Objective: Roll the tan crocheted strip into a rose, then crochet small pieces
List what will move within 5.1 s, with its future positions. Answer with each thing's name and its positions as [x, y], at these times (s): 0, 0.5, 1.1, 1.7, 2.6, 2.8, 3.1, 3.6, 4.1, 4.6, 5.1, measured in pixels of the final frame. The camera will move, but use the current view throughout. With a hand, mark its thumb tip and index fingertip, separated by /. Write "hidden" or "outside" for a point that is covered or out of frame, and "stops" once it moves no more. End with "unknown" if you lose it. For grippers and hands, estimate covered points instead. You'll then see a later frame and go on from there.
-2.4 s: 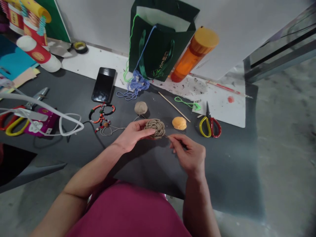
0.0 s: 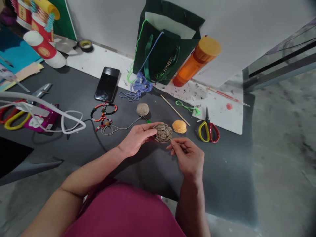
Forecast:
tan crocheted rose: [163, 133] [163, 133] [163, 134] [163, 134] [161, 131] [160, 129] [155, 122] [138, 84] [116, 65] [112, 58] [109, 56]
left hand: [161, 131]/[165, 125] [160, 129]/[164, 124] [164, 133]/[164, 123] [163, 133]/[164, 123] [161, 127]/[164, 123] [158, 123]/[161, 121] [158, 125]/[156, 119] [140, 106]/[140, 103] [114, 74]/[117, 72] unknown
right hand: [170, 139]/[170, 143] [172, 141]/[171, 143] [173, 143]/[171, 144] [174, 143]/[171, 144] [169, 138]/[167, 139] [168, 135]/[165, 137] [164, 130]/[161, 132] [142, 88]/[145, 94] [122, 72]/[124, 76] [117, 61]/[122, 68] [126, 77]/[127, 76]

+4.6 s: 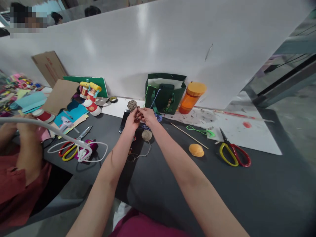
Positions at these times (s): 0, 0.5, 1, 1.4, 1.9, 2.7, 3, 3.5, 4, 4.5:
tan crocheted rose: [132, 105] [129, 103] [132, 116] [136, 115] [140, 116] [143, 119] [144, 120] [143, 119] [145, 120] [147, 120]
right hand: [135, 106]/[139, 110] [142, 116]/[143, 115] [142, 120]/[142, 118] [146, 120]/[145, 121] [146, 121]/[145, 119] [148, 119]/[147, 119] [150, 119]/[149, 119] [147, 119]/[149, 120] [149, 118]/[151, 120] [149, 120]/[152, 118]

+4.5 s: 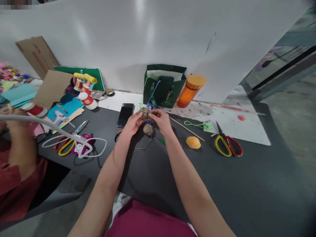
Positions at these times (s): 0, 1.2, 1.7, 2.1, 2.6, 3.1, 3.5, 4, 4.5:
tan crocheted rose: [145, 114] [148, 116] [149, 118] [150, 119] [148, 122] [152, 126] [155, 132] [153, 132] [154, 129]
left hand: [145, 112]/[144, 111] [148, 117]/[146, 112] [147, 116]/[146, 112] [148, 117]/[147, 113] [149, 123]/[147, 115] [152, 128]/[150, 122] [154, 131]/[153, 126] [154, 132]/[150, 123] [152, 129]/[151, 124]
right hand: [147, 113]/[150, 112] [149, 113]/[151, 113] [150, 112]/[151, 114] [150, 114]/[151, 115] [152, 116]/[152, 117] [152, 129]/[154, 124] [156, 130]/[157, 130] [158, 129]/[157, 128] [160, 130]/[160, 130]

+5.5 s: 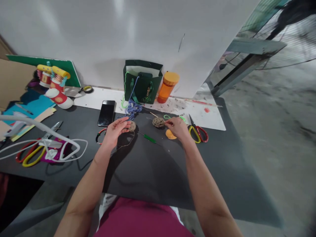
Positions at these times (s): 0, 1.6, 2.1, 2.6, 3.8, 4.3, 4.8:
tan yarn ball: [131, 126] [131, 126] [132, 126] [132, 123] [133, 124] [142, 112] [141, 113]
right hand: [166, 124]/[164, 125] [179, 128]/[178, 128] [168, 136]/[172, 131] [160, 138]/[158, 137] [143, 143]/[140, 149] [167, 133]/[169, 129] [177, 122]/[175, 121]

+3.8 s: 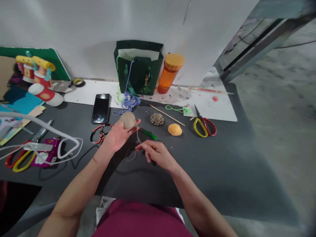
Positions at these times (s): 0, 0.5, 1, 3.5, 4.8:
tan yarn ball: [128, 120] [140, 105] stops
bright green yarn ball: hidden hidden hidden [91, 54] [125, 141]
left hand: [127, 122]/[132, 120] [140, 111]/[140, 101] [123, 113]/[125, 112] [79, 65]/[83, 64] [166, 185]/[168, 186]
right hand: [141, 142]/[138, 148] [169, 128]/[171, 123] [181, 115]/[178, 114] unknown

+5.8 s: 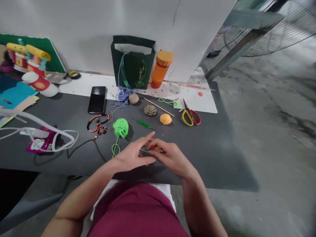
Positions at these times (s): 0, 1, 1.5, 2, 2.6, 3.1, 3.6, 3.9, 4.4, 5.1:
green-handled crochet hook: [144, 124] [144, 124] [144, 124] [144, 124] [144, 124] [144, 124] [144, 126] [156, 118] [172, 117] [154, 128]
left hand: [154, 159]/[158, 142] [148, 135]/[148, 137] [130, 115]/[137, 110] [148, 134]/[155, 124] [150, 132]/[152, 129] [150, 134]/[152, 120] [153, 139]/[157, 126] [148, 132]/[149, 116] [147, 133]/[148, 115] [146, 133]/[149, 118]
right hand: [150, 150]/[149, 154] [152, 134]/[154, 140] [154, 129]/[153, 135] [149, 133]/[150, 140] [148, 132]/[149, 141] [148, 129]/[147, 128] [146, 129]/[146, 130] [155, 123]/[153, 118] [183, 124]/[162, 118] [156, 127]/[154, 128]

